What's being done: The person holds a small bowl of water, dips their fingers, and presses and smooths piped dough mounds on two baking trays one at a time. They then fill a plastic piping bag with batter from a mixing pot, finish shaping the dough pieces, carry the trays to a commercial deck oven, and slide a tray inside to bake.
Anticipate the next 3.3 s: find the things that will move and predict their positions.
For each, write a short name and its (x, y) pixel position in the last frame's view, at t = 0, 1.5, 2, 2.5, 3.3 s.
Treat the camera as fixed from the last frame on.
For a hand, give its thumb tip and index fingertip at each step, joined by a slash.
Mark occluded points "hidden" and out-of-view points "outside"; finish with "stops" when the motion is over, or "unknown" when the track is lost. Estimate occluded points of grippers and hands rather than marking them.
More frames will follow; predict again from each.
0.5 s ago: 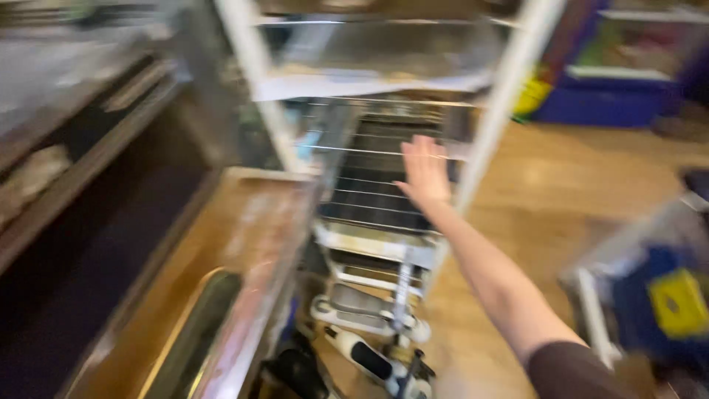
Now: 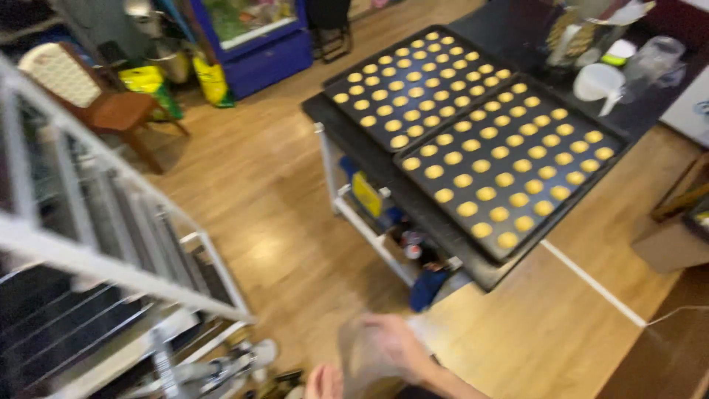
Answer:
black baking tray with yellow dough rounds: (510, 166) (383, 296) outside outside outside
left hand: (340, 385)/(344, 380) outside outside outside outside

